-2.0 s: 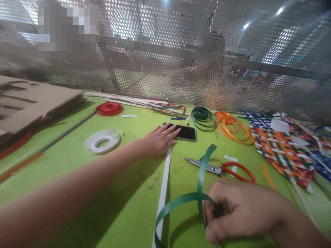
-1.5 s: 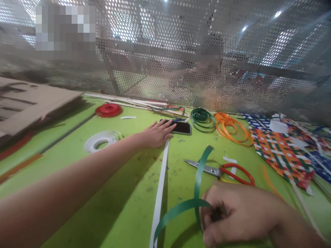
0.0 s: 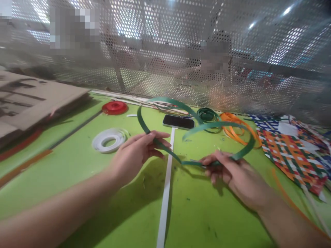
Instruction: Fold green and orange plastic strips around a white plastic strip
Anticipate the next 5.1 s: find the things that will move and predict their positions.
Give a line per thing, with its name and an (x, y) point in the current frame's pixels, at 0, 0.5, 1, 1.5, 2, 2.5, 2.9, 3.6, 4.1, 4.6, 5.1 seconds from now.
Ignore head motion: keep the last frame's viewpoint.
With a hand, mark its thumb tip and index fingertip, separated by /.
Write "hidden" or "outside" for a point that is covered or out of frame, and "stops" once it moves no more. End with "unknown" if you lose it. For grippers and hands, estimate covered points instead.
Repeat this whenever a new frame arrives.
green plastic strip: (183, 163) (207, 181) (189, 184) (184, 202) (181, 214) (198, 202) (178, 195) (191, 194) (189, 196) (183, 199) (156, 198)
left hand: (157, 133)/(169, 137) (180, 163)/(178, 167) (194, 198)/(195, 212) (186, 201)/(198, 204) (184, 195)/(180, 203) (167, 185)/(160, 192) (167, 193)/(161, 198) (149, 161)/(147, 165) (157, 138)/(154, 141) (161, 178)/(170, 171) (169, 179)/(167, 181)
right hand: (214, 155)/(204, 164) (240, 134)/(239, 132) (202, 184)/(193, 158) (187, 205)/(178, 176) (188, 218)/(193, 225) (216, 198)/(228, 206) (185, 192)/(194, 207) (193, 203)/(190, 186) (193, 193)/(188, 189) (184, 195)/(181, 198) (178, 199)/(173, 201)

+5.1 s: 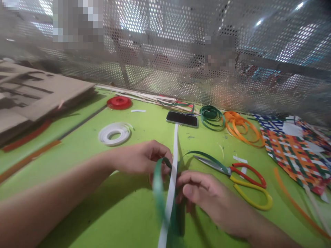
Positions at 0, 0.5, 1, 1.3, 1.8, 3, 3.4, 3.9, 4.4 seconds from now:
green plastic strip: (159, 189) (177, 191) (151, 209) (160, 215) (174, 203) (185, 185) (190, 175) (178, 185) (177, 184)
long white plastic strip: (172, 183) (172, 183) (172, 183) (172, 183) (167, 196) (172, 185) (181, 185) (175, 202) (173, 196)
left hand: (173, 173)/(171, 174) (161, 168)/(155, 168) (149, 175)/(148, 174) (155, 177)/(151, 174) (168, 181)/(167, 178) (174, 203)/(174, 205) (187, 194)/(185, 187) (164, 194)/(162, 197) (156, 196)/(154, 197)
right hand: (181, 191)/(176, 193) (185, 214)/(185, 210) outside/(164, 210) (168, 245)/(162, 231) (188, 242)/(189, 234) (183, 207)/(173, 215) (190, 193)/(189, 195) (184, 203)/(180, 209) (183, 202)/(177, 207)

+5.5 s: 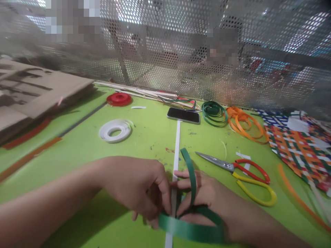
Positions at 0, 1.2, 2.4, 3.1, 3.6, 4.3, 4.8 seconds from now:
green plastic strip: (181, 224) (169, 190) (170, 187) (179, 186) (187, 177) (189, 178) (191, 178)
left hand: (153, 229)/(174, 227) (169, 216)/(159, 217) (165, 206)/(155, 214) (153, 217)/(153, 223) (172, 197)/(180, 183) (171, 208)/(181, 175) (172, 210)/(181, 174)

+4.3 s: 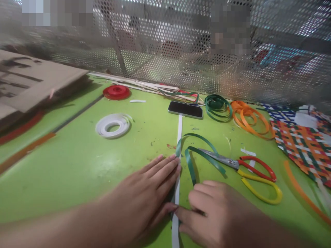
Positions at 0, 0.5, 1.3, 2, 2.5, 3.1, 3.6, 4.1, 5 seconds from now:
green plastic strip: (192, 176) (194, 176) (180, 160) (186, 158) (165, 211) (159, 200) (170, 182) (171, 184) (160, 182)
left hand: (174, 207)/(183, 172) (174, 210)/(184, 172) (175, 208)/(161, 223) (171, 211)/(158, 225) (167, 175)/(175, 163) (161, 223)/(166, 224) (164, 195)/(165, 197) (169, 197)/(168, 201) (161, 212)/(165, 217)
right hand: (178, 214)/(189, 221) (186, 211)/(186, 214) (189, 218)/(188, 224) (186, 209)/(193, 224) (192, 211)/(186, 219) (190, 212)/(191, 222) (187, 212)/(188, 221) (179, 227)/(182, 220) (197, 200)/(187, 199)

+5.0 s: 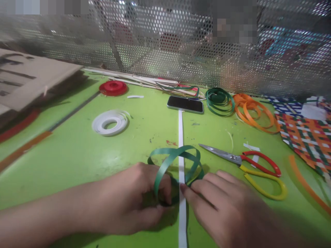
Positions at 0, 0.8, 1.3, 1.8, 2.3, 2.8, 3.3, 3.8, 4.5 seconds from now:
green plastic strip: (159, 179) (160, 176) (168, 177) (168, 176) (172, 175) (171, 167) stops
left hand: (161, 210)/(164, 215) (166, 197)/(171, 201) (170, 196)/(175, 197) (173, 191)/(175, 180) (170, 189)/(175, 161) (170, 217)/(179, 207) (169, 223)/(181, 200) (168, 231)/(181, 203) (166, 229)/(182, 203)
right hand: (198, 197)/(187, 196) (193, 205)/(184, 199) (193, 203)/(181, 203) (192, 213)/(183, 211) (192, 207)/(189, 215) (189, 203)/(191, 216) (189, 199)/(190, 218) (189, 204)/(190, 217) (186, 201)/(191, 221)

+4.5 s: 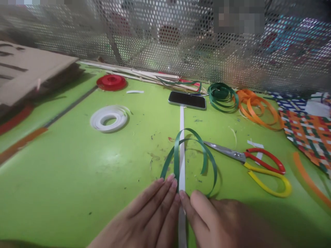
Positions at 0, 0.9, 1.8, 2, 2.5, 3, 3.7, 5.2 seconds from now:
left hand: (170, 227)/(185, 201) (168, 224)/(186, 202) (181, 237)/(185, 210) (179, 237)/(184, 212) (171, 227)/(184, 206) (179, 234)/(186, 211) outside/(185, 207) (175, 209)/(173, 221)
right hand: (190, 200)/(195, 219) (190, 197)/(197, 221) (199, 210)/(186, 207) (196, 204)/(189, 210) (204, 208)/(188, 205) (193, 203)/(186, 204) (200, 209)/(185, 203) (200, 212)/(186, 206)

